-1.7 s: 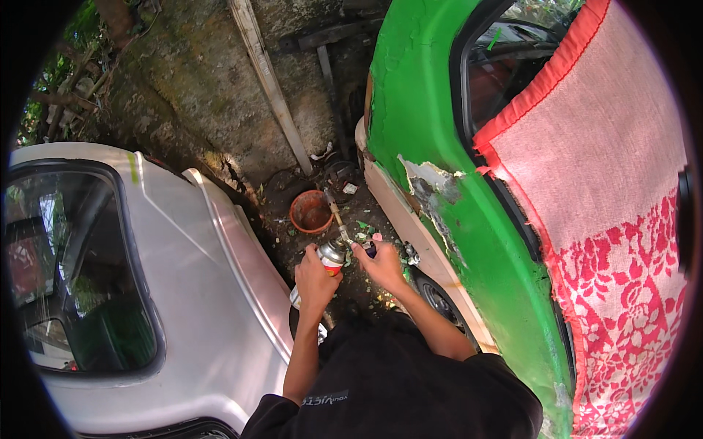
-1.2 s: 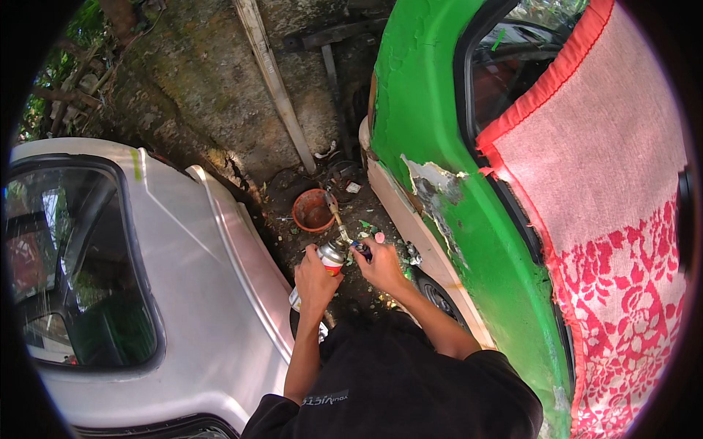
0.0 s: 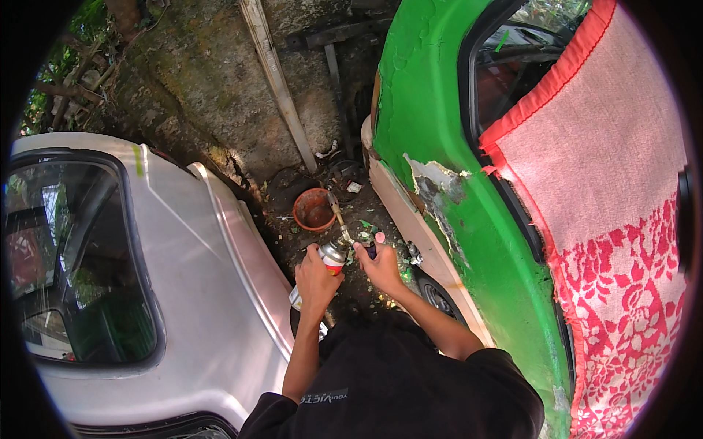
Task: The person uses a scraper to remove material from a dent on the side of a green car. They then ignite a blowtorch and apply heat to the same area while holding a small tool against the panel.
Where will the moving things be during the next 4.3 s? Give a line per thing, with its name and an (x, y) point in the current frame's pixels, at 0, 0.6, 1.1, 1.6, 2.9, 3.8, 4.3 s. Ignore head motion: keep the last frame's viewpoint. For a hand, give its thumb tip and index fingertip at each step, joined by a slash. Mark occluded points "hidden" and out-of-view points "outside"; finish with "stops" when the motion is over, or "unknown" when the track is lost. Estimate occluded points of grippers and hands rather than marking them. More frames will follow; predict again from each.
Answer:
gas canister blowtorch: (332, 260) (331, 261) (329, 277) (328, 282) (330, 257) (333, 258) (338, 263)
small dark purple lighter: (371, 251) (367, 253) (367, 231) (362, 225) (368, 246) (370, 247) (376, 252)
left hand: (340, 273)/(318, 248) (339, 275)/(315, 251) (343, 289)/(320, 262) (343, 295)/(323, 267) (339, 269)/(314, 245) (340, 275)/(319, 244) (344, 284)/(325, 250)
right hand: (355, 246)/(361, 259) (354, 246)/(363, 256) (373, 216)/(366, 238) (366, 212)/(361, 232) (352, 239)/(356, 256) (357, 242)/(364, 248) (363, 247)/(371, 253)

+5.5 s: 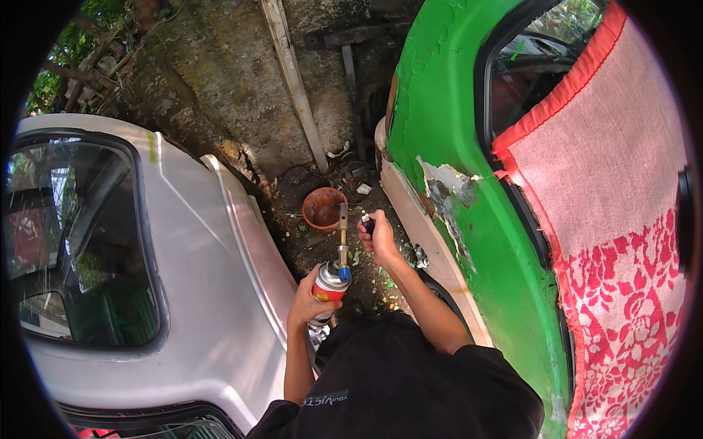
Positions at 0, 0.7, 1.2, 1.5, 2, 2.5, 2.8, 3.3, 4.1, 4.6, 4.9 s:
gas canister blowtorch: (331, 283) (342, 274) (357, 260) (351, 260) (346, 263) (346, 262) (346, 261) (359, 263) (399, 261) (388, 254) (389, 252)
small dark purple lighter: (368, 224) (397, 244) (392, 255) (389, 253) (389, 251) (391, 251) (392, 251) (437, 268) (456, 288) (455, 283) (453, 282)
left hand: (343, 304)/(335, 273) (350, 291)/(339, 264) (361, 278)/(346, 252) (356, 280)/(342, 254) (352, 282)/(337, 256) (351, 282)/(336, 257) (353, 281)/(337, 255) (365, 279)/(362, 256) (413, 270)/(407, 253) (402, 265)/(397, 249) (401, 267)/(398, 248)
right hand: (372, 211)/(366, 230) (394, 235)/(393, 245) (381, 249)/(389, 245) (377, 247)/(383, 251) (374, 246)/(376, 263) (375, 242)/(373, 261) (375, 243)/(374, 261) (424, 260)/(423, 265) (445, 286)/(443, 287) (441, 283)/(444, 282) (451, 283)/(451, 280)

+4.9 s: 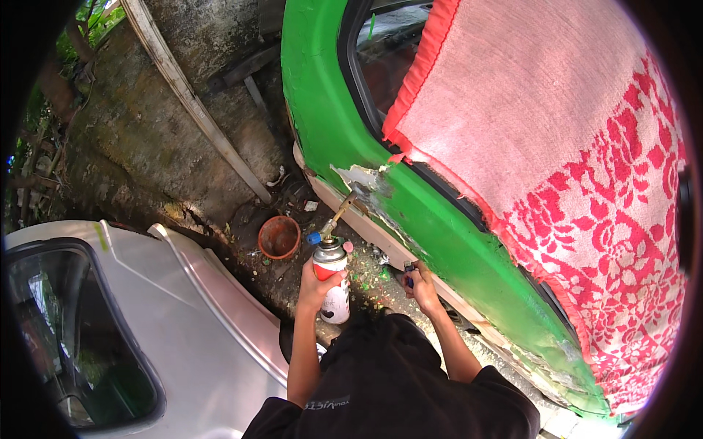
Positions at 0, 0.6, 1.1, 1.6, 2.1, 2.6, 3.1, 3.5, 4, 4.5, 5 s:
small dark purple lighter: (410, 271) (410, 255) stops
left hand: (346, 276)/(339, 259) (353, 270)/(346, 255) (351, 270)/(341, 258) (351, 263)/(342, 253) (350, 262)/(341, 251) (352, 262)/(343, 249) (352, 265)/(345, 254) stops
right hand: (408, 272)/(408, 269) (409, 258)/(406, 256) (412, 253)/(409, 250) (417, 255)/(412, 252) stops

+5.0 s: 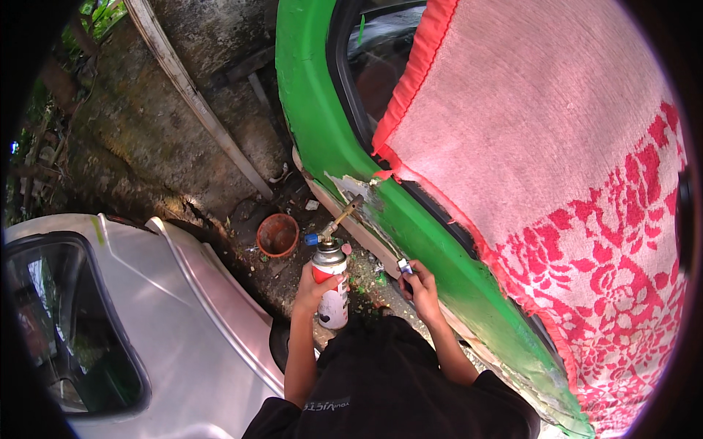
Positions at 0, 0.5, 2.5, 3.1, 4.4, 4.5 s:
left hand: (342, 279)/(339, 263) (340, 274)/(332, 255) (335, 272)/(327, 250) (334, 268)/(329, 248) (332, 280)/(327, 257) (332, 282)/(327, 258)

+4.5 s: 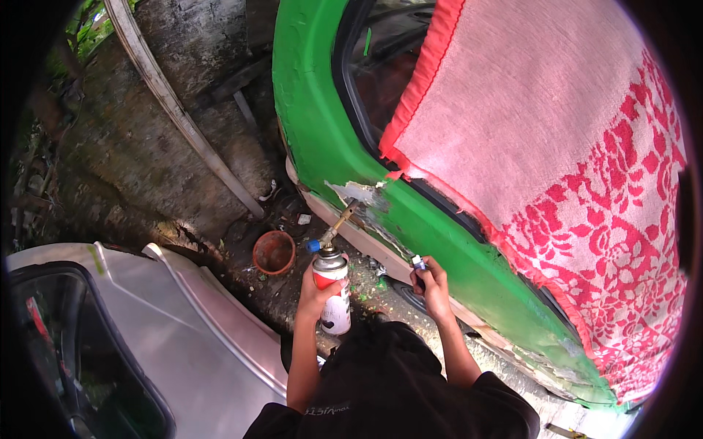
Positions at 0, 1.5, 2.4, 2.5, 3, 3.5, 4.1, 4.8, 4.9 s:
gas canister blowtorch: (331, 277) (336, 281) (322, 271) (323, 271) (322, 267) stops
left hand: (345, 284)/(337, 261) (350, 287)/(336, 265) (336, 278)/(327, 257) (338, 278)/(329, 257) (335, 273)/(328, 257) stops

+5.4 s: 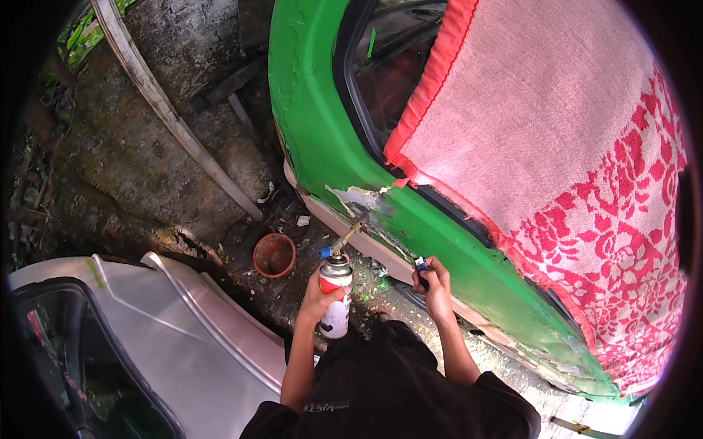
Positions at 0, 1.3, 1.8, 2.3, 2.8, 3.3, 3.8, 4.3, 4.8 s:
gas canister blowtorch: (335, 283) (343, 287) (342, 283) (340, 282) (339, 278) (332, 274) stops
left hand: (346, 289)/(341, 269) (355, 295)/(348, 271) (355, 292)/(350, 269) (354, 289)/(348, 266) (353, 284)/(345, 263) (347, 282)/(339, 259) (343, 276)/(334, 257) (345, 279)/(338, 258) (341, 277)/(332, 260)

